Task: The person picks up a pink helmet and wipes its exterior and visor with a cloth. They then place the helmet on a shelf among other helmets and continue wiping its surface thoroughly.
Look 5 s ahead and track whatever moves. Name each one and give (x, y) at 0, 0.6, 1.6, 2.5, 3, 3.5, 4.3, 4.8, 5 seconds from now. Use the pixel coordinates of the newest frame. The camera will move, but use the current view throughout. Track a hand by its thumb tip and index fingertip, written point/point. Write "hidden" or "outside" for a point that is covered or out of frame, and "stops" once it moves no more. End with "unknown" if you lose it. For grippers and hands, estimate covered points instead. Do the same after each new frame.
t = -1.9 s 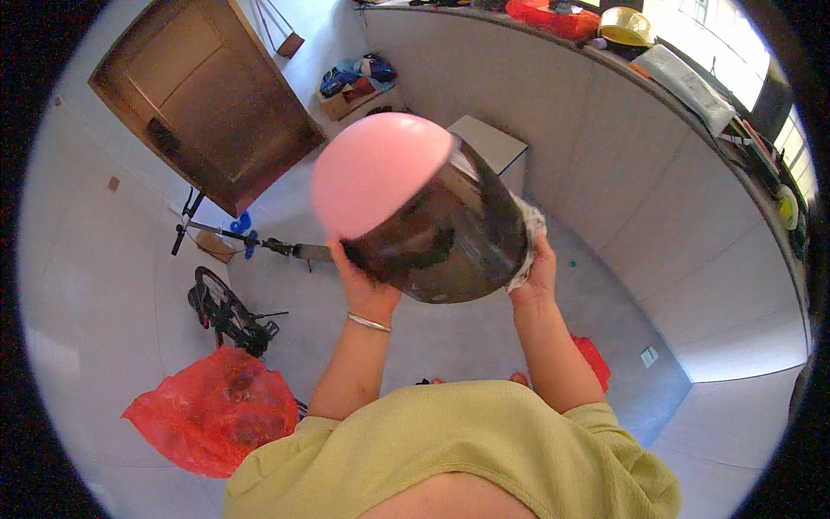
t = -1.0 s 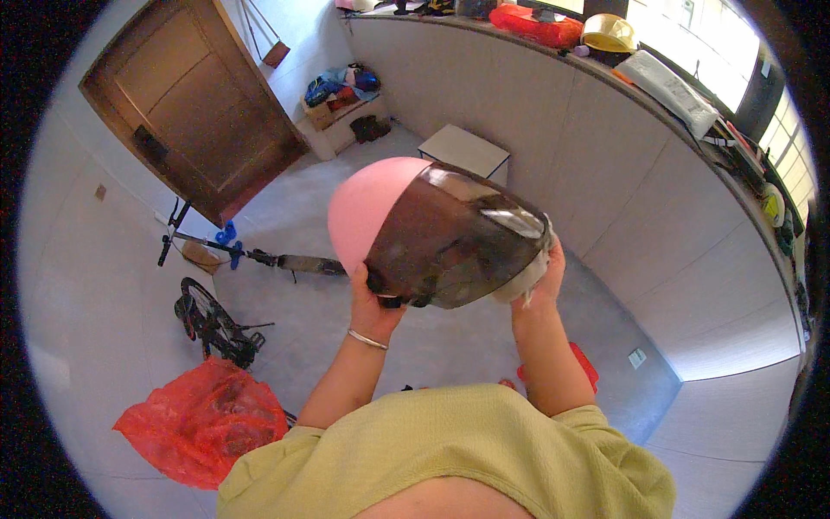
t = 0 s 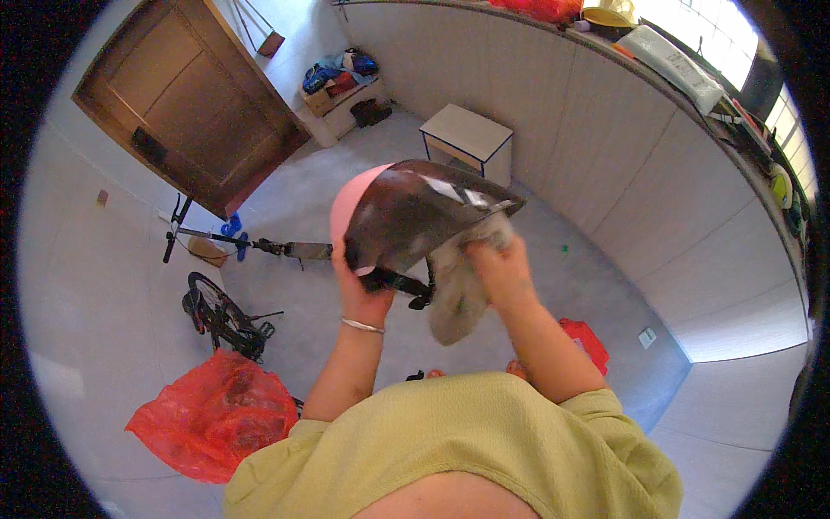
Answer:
pink helmet with dark visor: (405, 221) (369, 225) (384, 205) (397, 186) (283, 148) (271, 120) (282, 93) (263, 93) (267, 97)
grey cleaning cloth: (459, 279) (494, 271) (514, 179) (366, 161) (314, 160) (288, 130) (284, 104) (283, 87) (282, 87)
left hand: (336, 238)/(361, 221) (300, 245)/(320, 224) (245, 237)/(304, 199) (317, 171)/(347, 172) (279, 150)/(286, 151) (276, 149)/(288, 153) (287, 108)/(299, 103) (256, 86)/(259, 82) (262, 99)/(268, 92)
right hand: (466, 246)/(463, 227) (537, 233)/(493, 238) (511, 175)/(497, 167) (450, 148)/(443, 164) (325, 127)/(309, 140) (284, 101)/(285, 110) (284, 82)/(289, 87) (273, 101)/(277, 100) (272, 102)/(276, 99)

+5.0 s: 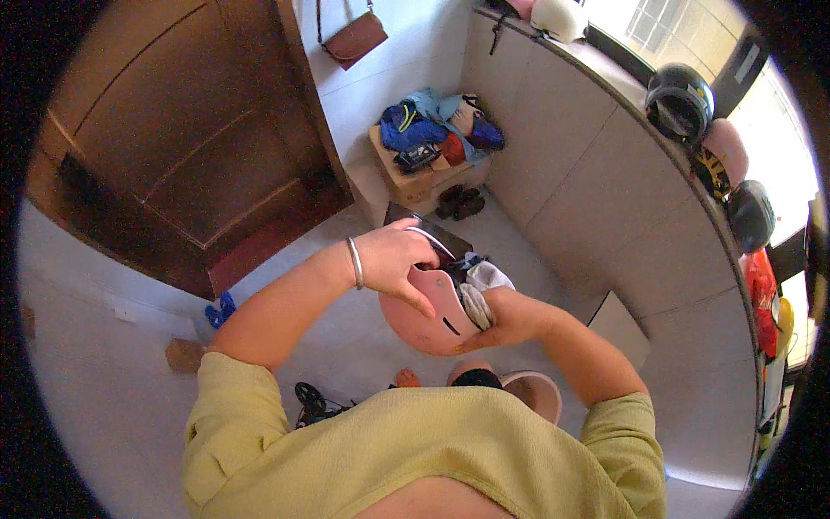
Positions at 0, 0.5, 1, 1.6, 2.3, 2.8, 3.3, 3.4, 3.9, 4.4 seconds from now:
pink helmet with dark visor: (431, 301) (478, 210) (504, 115) (502, 60) (554, 94) (544, 112) (554, 112) (558, 96) (571, 58) (600, 61)
grey cleaning cloth: (482, 293) (496, 195) (519, 134) (574, 157) (529, 96) (570, 182) (588, 194) (607, 169) (639, 45) (646, 63)
left hand: (423, 314)/(424, 272) (487, 196)/(453, 198) (490, 114)/(478, 122) (483, 86)/(470, 83) (508, 83)/(502, 97) (499, 65)/(514, 87) (507, 80)/(509, 102) (500, 82)/(500, 90) (524, 101)/(528, 92) (578, 80)/(583, 84)
right hand: (467, 351)/(460, 324) (478, 222)/(483, 195) (497, 148)/(510, 142) (574, 159)/(577, 158) (512, 110)/(515, 100) (567, 161)/(550, 167) (595, 181)/(582, 178) (614, 159)/(605, 156) (632, 36)/(635, 48) (641, 59)/(648, 63)

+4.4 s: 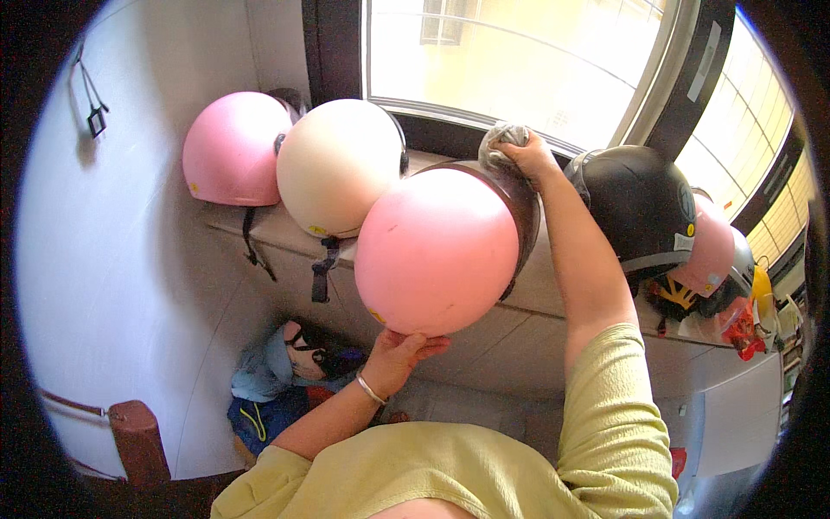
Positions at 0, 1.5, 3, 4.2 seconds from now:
pink helmet with dark visor: (441, 249) (449, 195) (469, 218) (474, 229)
grey cleaning cloth: (502, 144) hidden (545, 227) (532, 240)
left hand: (422, 332)/(430, 317) (690, 386)/(699, 333) (508, 177)/(501, 138) (515, 189)/(512, 166)
right hand: (493, 145)/(502, 137) (604, 235)/(592, 211) (554, 211)/(569, 193) (538, 223)/(542, 208)

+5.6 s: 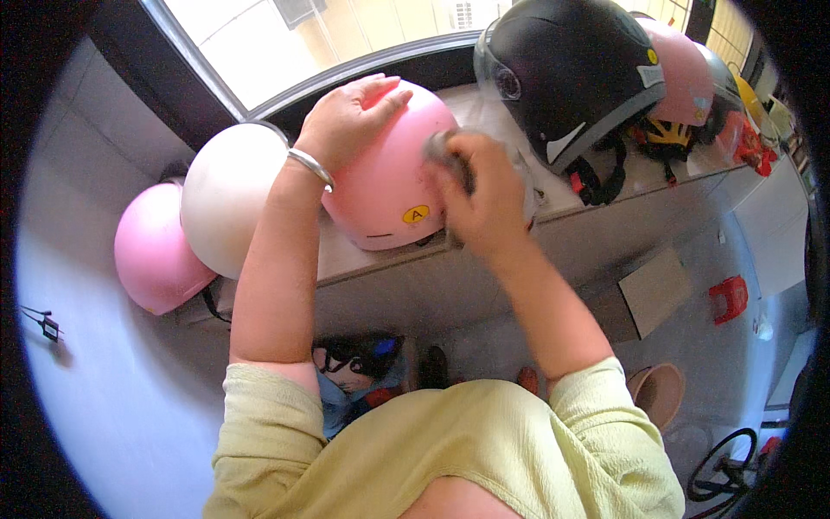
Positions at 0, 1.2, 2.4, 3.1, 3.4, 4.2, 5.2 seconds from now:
grey cleaning cloth: (449, 162) (459, 199) (448, 168) (436, 158) (442, 171) (455, 172) (476, 179)
left hand: (402, 97)/(389, 83) (416, 90)/(395, 78) (419, 89)/(397, 79) (407, 71)/(397, 80) (405, 63)/(400, 83) (400, 67)/(400, 85) (398, 76)/(393, 81)
right hand: (435, 166)/(445, 147) (448, 174)/(449, 159) (444, 151)/(444, 134) (432, 137)/(430, 126) (422, 125)/(422, 116) (439, 117)/(444, 109) (457, 124)/(458, 117)

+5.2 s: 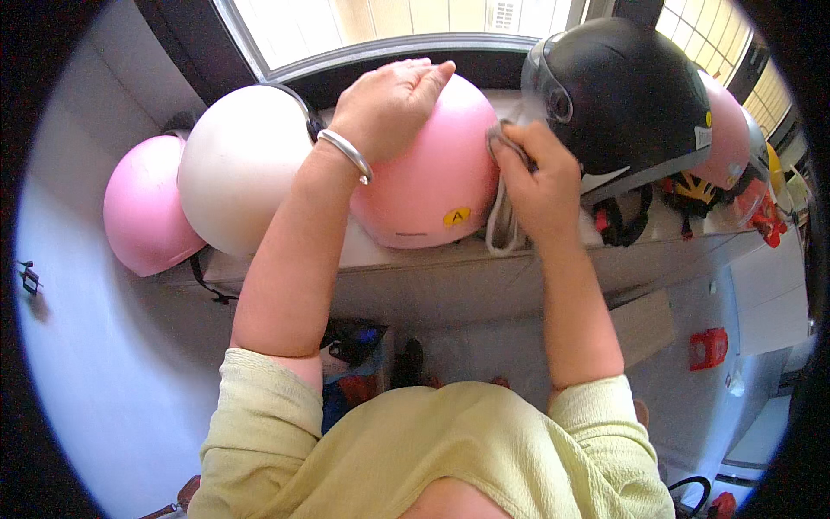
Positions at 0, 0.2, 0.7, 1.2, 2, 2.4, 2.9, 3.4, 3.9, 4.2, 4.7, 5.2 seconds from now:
pink helmet with dark visor: (428, 162) (427, 159) (427, 161) (420, 164) (411, 154) (415, 152) (417, 156) (413, 155) (419, 152) stops
grey cleaning cloth: (503, 195) (501, 182) (499, 194) (488, 202) (485, 189) (490, 191) (546, 213) (487, 205) (544, 213) (550, 212) (495, 221) (503, 189)
left hand: (443, 67)/(433, 71) (443, 68)/(433, 71) (446, 68)/(436, 70) (426, 72)/(419, 70) (419, 70)/(415, 69) (419, 66)/(418, 66) (421, 66)/(421, 68) (420, 65)/(418, 67) (422, 63)/(421, 72) (423, 63)/(421, 63) stops
right hand: (496, 133)/(497, 125) (495, 130)/(498, 121) (500, 130)/(504, 124) (493, 153)/(497, 147) (485, 129)/(486, 119) (488, 154)/(491, 143) (483, 172)/(486, 161) (487, 169)/(492, 158) (482, 192)/(488, 180) (481, 196)/(487, 184) (492, 178)/(496, 167) (501, 158)/(517, 137)

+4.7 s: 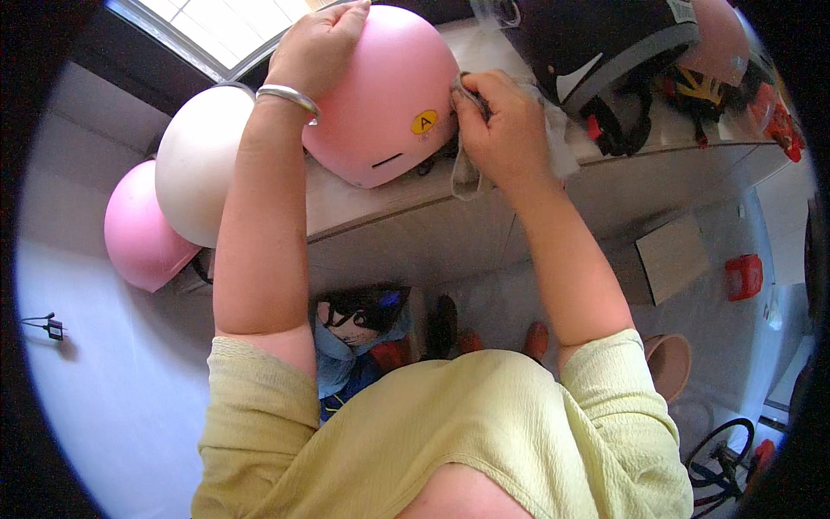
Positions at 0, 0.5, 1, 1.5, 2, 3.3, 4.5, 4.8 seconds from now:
grey cleaning cloth: (473, 153) (474, 116) (521, 127) (455, 125) (444, 148) (433, 123) (440, 150) (451, 142)
left hand: (359, 12)/(361, 16) (353, 13)/(359, 15) (361, 10)/(365, 11) (363, 9)/(366, 12) (360, 14)/(363, 15) (357, 10)/(363, 15) (374, 3)/(373, 18) (371, 1)/(369, 15)
right hand: (458, 107)/(460, 95) (462, 83)/(477, 59) (438, 90)/(442, 77) (445, 81)/(448, 73) (453, 94)/(451, 88) (433, 91)/(426, 75) (447, 133)/(439, 112) (453, 112)/(445, 94)

